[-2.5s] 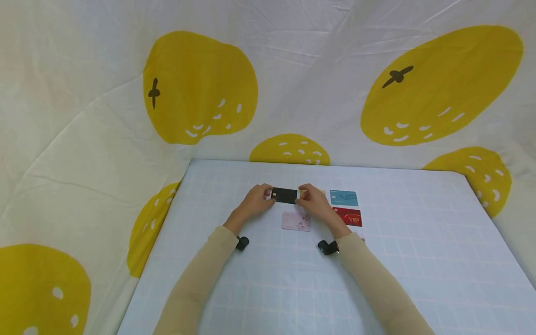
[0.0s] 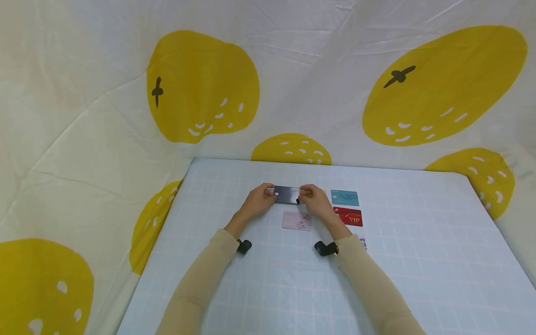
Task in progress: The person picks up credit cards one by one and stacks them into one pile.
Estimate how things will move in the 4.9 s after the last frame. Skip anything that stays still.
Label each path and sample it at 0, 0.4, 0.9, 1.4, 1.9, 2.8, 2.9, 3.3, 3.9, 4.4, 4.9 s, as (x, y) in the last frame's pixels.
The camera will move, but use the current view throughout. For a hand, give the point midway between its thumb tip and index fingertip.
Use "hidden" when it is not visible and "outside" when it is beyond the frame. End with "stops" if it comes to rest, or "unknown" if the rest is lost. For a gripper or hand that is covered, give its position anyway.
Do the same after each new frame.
black card: (286, 195) (289, 197) (294, 202) (296, 211) (298, 216) (297, 219) stops
left hand: (274, 192) (276, 194) (279, 200) (282, 208) (284, 213) stops
right hand: (300, 193) (301, 194) (307, 200) (310, 209) (310, 215) stops

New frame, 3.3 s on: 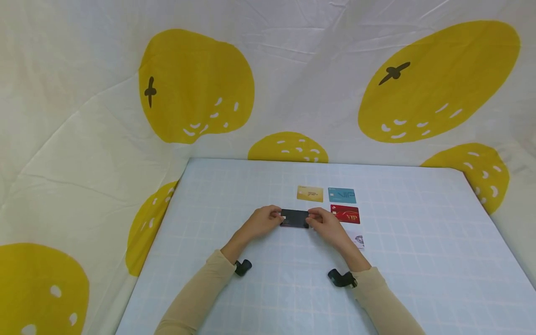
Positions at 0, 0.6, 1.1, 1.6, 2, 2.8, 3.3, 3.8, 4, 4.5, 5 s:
left hand: (282, 216) (282, 216) (282, 216) (282, 215) (285, 205) (297, 189) stops
right hand: (306, 217) (307, 217) (307, 217) (307, 217) (312, 208) (324, 192) stops

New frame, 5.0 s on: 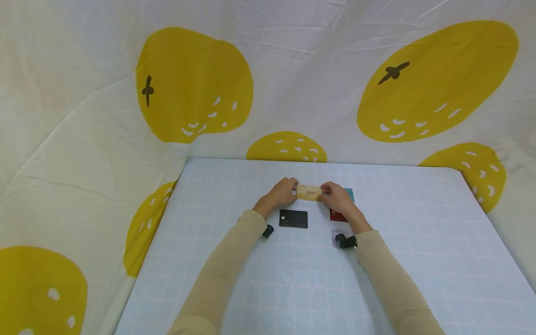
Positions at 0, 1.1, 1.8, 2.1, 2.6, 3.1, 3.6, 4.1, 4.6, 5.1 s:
gold card: (309, 193) (308, 192) (304, 195) (300, 197) (295, 203) (294, 210) (293, 216) stops
left hand: (297, 191) (296, 188) (291, 191) (286, 193) (280, 200) (278, 207) (278, 213) stops
right hand: (320, 192) (320, 190) (317, 191) (314, 193) (309, 201) (308, 208) (306, 213) stops

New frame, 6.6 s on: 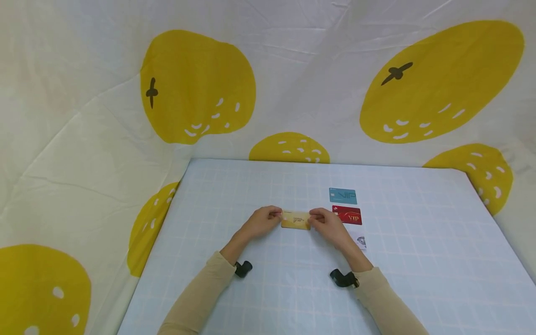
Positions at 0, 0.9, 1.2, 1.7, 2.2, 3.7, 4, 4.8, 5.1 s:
blue card: (343, 196) (343, 196) (343, 196) (344, 195) (344, 195) (344, 194) (344, 194) (332, 195) (320, 197)
left hand: (281, 215) (309, 194) (319, 191) (330, 191) (332, 194) (332, 194) (333, 193) (319, 192) (309, 195)
right hand: (309, 218) (338, 195) (348, 189) (356, 191) (356, 195) (357, 193) (358, 192) (346, 192) (335, 195)

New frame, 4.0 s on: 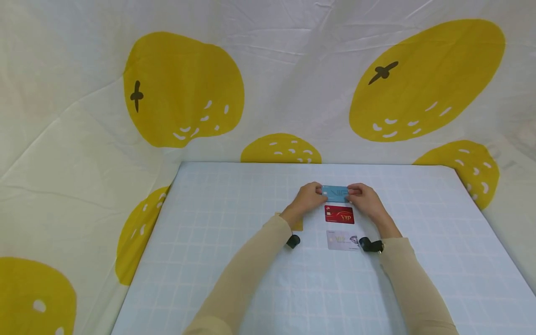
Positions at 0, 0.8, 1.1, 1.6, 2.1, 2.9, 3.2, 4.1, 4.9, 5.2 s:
blue card: (335, 194) (322, 195) (310, 198) (295, 205) (286, 212) (286, 221) stops
left hand: (325, 193) (311, 193) (300, 196) (286, 202) (277, 209) (276, 217) (276, 218) (276, 219) (276, 218) (284, 213)
right hand: (349, 192) (337, 192) (326, 195) (312, 202) (304, 209) (302, 218) (302, 219) (301, 220) (304, 218) (310, 215)

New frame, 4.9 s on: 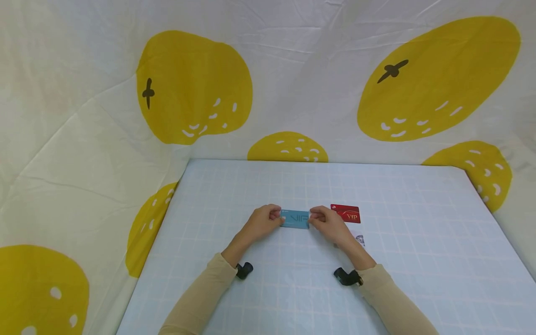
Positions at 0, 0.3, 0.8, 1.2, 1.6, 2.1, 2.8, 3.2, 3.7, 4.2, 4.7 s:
left hand: (282, 216) (291, 211) (319, 209) (334, 208) (336, 210) (334, 213) (335, 213) (334, 213) (336, 209) (337, 206) (331, 201)
right hand: (310, 217) (316, 213) (335, 207) (346, 206) (355, 207) (358, 213) (358, 213) (358, 212) (359, 209) (360, 206) (359, 201)

